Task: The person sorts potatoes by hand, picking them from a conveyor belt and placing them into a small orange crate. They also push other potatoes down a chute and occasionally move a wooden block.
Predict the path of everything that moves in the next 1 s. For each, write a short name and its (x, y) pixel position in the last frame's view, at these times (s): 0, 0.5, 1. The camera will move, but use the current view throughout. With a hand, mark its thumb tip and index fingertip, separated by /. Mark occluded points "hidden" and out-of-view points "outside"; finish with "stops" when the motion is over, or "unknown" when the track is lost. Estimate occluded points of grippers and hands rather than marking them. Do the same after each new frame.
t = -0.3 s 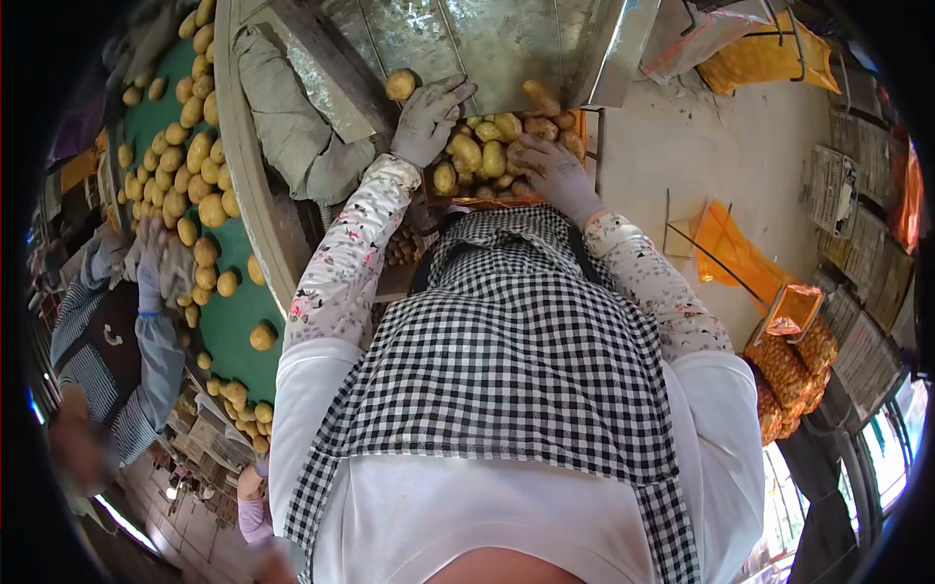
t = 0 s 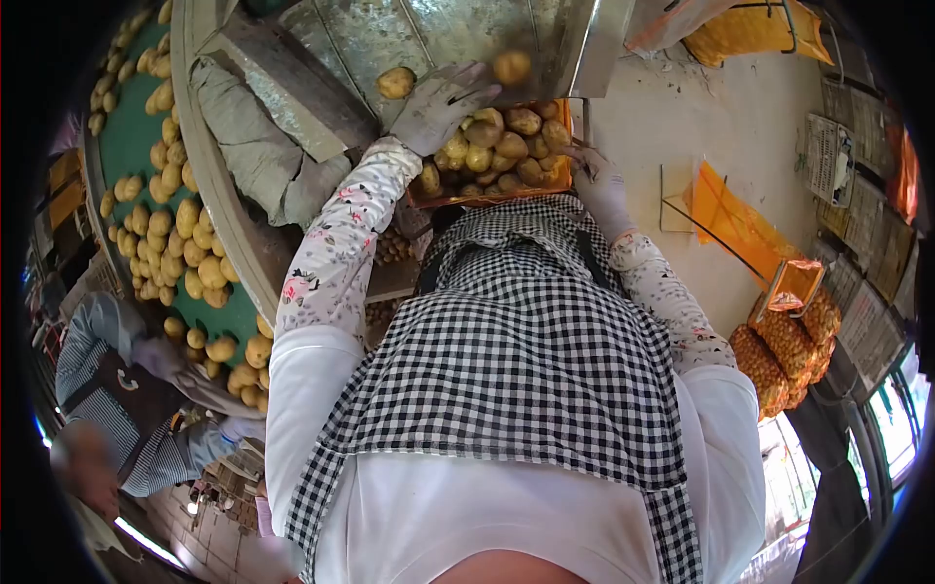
left hand: (462, 108)/(497, 88) (486, 108)/(527, 103) (493, 111)/(519, 102)
right hand: (570, 164)/(563, 151) (574, 143)/(586, 133) (561, 131)/(563, 143)

